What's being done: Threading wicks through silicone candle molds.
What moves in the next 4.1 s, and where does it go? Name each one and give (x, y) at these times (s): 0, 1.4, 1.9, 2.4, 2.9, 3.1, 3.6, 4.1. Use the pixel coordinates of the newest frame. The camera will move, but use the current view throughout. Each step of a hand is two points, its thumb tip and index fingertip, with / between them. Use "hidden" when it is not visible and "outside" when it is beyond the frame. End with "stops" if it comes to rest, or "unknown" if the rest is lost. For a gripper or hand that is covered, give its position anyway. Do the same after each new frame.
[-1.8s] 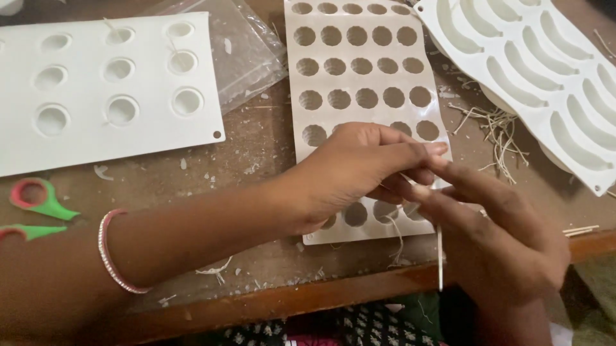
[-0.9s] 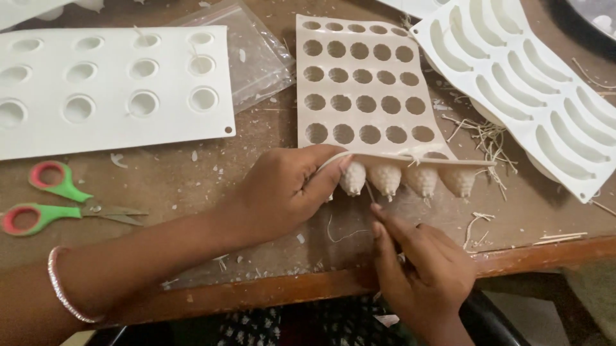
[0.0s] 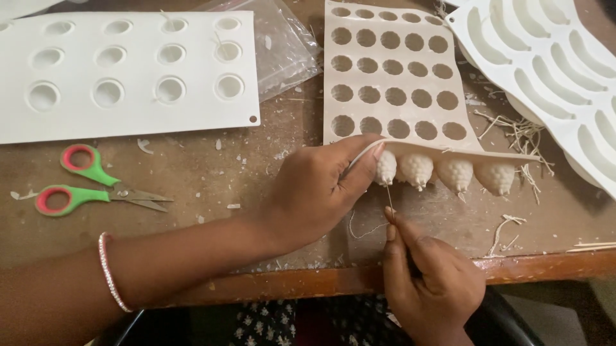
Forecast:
metal needle with thread loop: (390, 200) (391, 199) (392, 199) (395, 205) (396, 208) (393, 207) (391, 175) (395, 181)
short white wick: hidden hidden hidden hidden (395, 280) (393, 272) (388, 265) (390, 257)
left hand: (379, 155)/(384, 144) (382, 179)/(395, 149) (386, 178)/(400, 154) (395, 194)/(412, 173) (391, 179)/(405, 160) (388, 179)/(403, 158) (394, 193)/(414, 175) (394, 197)/(413, 188)
right hand: (389, 228)/(393, 209) (393, 223)/(395, 209) (393, 221)/(397, 210) (393, 216)/(400, 206) (399, 240)/(393, 221) (395, 232)/(389, 216) (395, 224)/(389, 212) (444, 168)/(439, 164)

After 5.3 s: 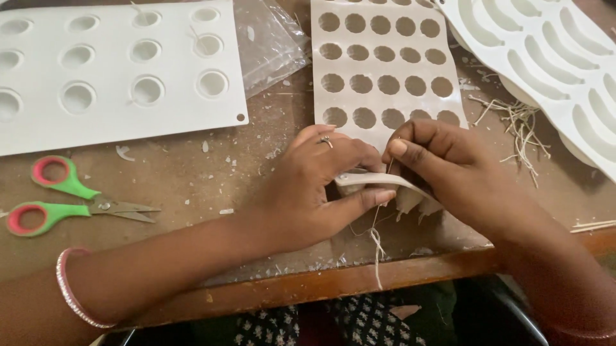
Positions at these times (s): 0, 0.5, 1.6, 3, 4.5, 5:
beige silicone mold with fluted cavities: (390, 100) (385, 101) (380, 101) (383, 105) (379, 108) (385, 103)
metal needle with thread loop: (388, 171) (397, 157) (389, 152) (399, 150) (402, 158) (388, 157)
short white wick: (377, 256) (378, 240) (373, 238) (374, 234) (381, 227) (388, 227)
left hand: (385, 203)/(380, 177) (381, 199)/(373, 179) (375, 209)/(371, 187) (376, 213)/(380, 191) (363, 205)/(386, 196) (354, 206)/(378, 197)
right hand: (398, 150)/(388, 169) (406, 135)/(396, 145) (395, 142)/(388, 160) (411, 121)/(400, 135) (415, 122)/(404, 134) (391, 162)/(383, 170)

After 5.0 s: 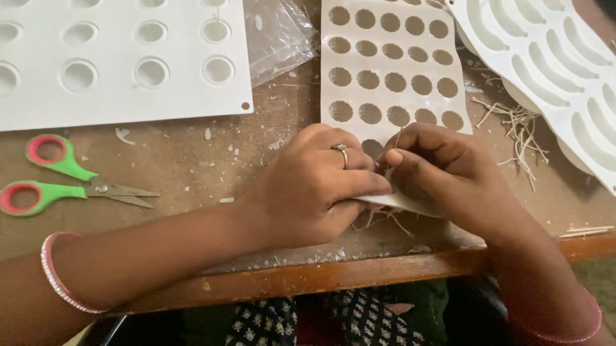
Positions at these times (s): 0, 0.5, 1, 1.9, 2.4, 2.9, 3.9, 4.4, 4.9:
beige silicone mold with fluted cavities: (397, 96) (393, 101) (392, 103) (395, 102) (396, 108) (394, 106) (387, 112) stops
metal needle with thread loop: (394, 152) (399, 149) (405, 142) (443, 122) hidden hidden hidden hidden (379, 280)
short white wick: (393, 220) (387, 218) (388, 220) (380, 218) hidden hidden (378, 224) (379, 227) (376, 232)
left hand: (360, 199)/(385, 190) (370, 201)/(387, 187) (367, 198)/(386, 192) (369, 200)/(384, 198) (371, 208)/(370, 205) (366, 217)/(366, 204) (372, 191)/(373, 180) stops
right hand: (397, 157)/(387, 165) (407, 136)/(398, 150) (410, 128)/(400, 145) (461, 105)/(444, 111) (456, 199)/(448, 177) (401, 199)/(392, 179) (380, 236)/(389, 227) (384, 251)/(389, 243) (375, 265)/(385, 262)

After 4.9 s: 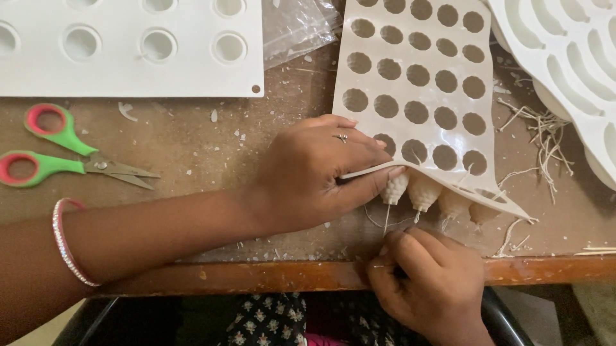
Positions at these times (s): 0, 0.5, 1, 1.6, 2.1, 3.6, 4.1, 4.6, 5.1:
beige silicone mold with fluted cavities: (417, 94) (425, 92) (428, 87) (418, 85) (423, 83) (423, 81) (414, 82) (417, 94) (415, 95)
metal needle with thread loop: (383, 267) (377, 269) (378, 267) (405, 228) (425, 199) hidden hidden (425, 284) (417, 299)
short white wick: (387, 219) (378, 224) (381, 220) (370, 226) (380, 224) (421, 136) (393, 200) stops
left hand: (392, 180)/(388, 166) (387, 204)/(386, 189) (381, 190)/(381, 179) (365, 200)/(375, 195) (357, 203)/(377, 186) (373, 170)/(422, 166) (396, 182)/(412, 156) (387, 167)/(401, 152) (384, 169)/(399, 147)
right hand: (381, 252)/(392, 250) (378, 258)/(391, 251) (382, 251)/(389, 235) (407, 189)/(392, 177) (420, 189)/(408, 154) (438, 123)/(442, 112) (465, 158)/(463, 141) (410, 244)/(411, 225) (394, 218)/(407, 206)

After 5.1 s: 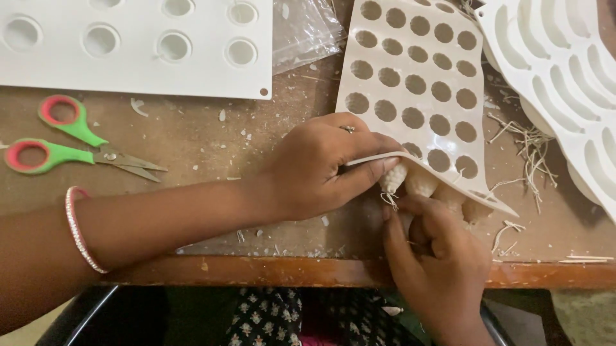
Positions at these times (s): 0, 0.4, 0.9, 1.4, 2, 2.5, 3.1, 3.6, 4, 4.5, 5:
beige silicone mold with fluted cavities: (414, 101) (412, 100) (417, 103) (413, 110) (410, 113) (413, 110) (411, 108) (411, 101) (414, 103) (406, 107) (404, 125)
metal needle with thread loop: (413, 293) (407, 305) hidden hidden (425, 190) (414, 183) (412, 216) (409, 252) (404, 266) outside (582, 176)
short white wick: (390, 200) (389, 200) (389, 200) (390, 178) (389, 185) (391, 175) (388, 171) (408, 155) (409, 156) (403, 165) (403, 165)
left hand: (385, 168)/(398, 149) (385, 166)/(392, 150) (373, 205)/(384, 193) (360, 207)/(370, 180) (366, 205)/(385, 174) (364, 202)/(387, 173) (370, 193)/(387, 176) (387, 166)/(390, 158) (389, 168)/(393, 159) (381, 207)/(395, 183) (394, 167)/(397, 151)
right hand: (392, 217)/(404, 205) (384, 258)/(389, 245) (470, 134)/(464, 113) (407, 187)/(394, 164) (410, 192)/(402, 160) (409, 179)/(407, 143) (400, 162)/(400, 133) (404, 218)/(389, 184) (401, 218)/(395, 199) outside (603, 196)/(585, 195)

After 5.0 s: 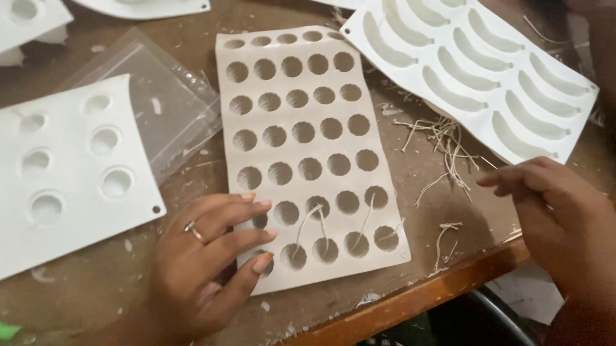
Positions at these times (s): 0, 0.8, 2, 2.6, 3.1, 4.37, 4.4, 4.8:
beige silicone mold with fluted cavities: (307, 156) (290, 157) stops
metal needle with thread loop: (489, 163) hidden (292, 165) (329, 147) (267, 228) (269, 241) stops
short white wick: hidden (427, 185) (311, 188) (311, 254) (309, 221) (286, 215) (286, 215) (284, 209)
left hand: (267, 255)/(264, 236) (299, 210)/(306, 197) (262, 223)/(286, 219) (289, 267)/(287, 266) (267, 232)/(282, 227) (264, 229)/(276, 230) (266, 229)/(277, 231) (264, 222)/(276, 227)
right hand: (512, 182)/(497, 183) (429, 181)/(428, 173) (319, 181)/(311, 190) (332, 145)/(316, 130) (321, 227)/(306, 204) (308, 220)/(291, 185) (307, 222)/(289, 187) (310, 221)/(300, 202)

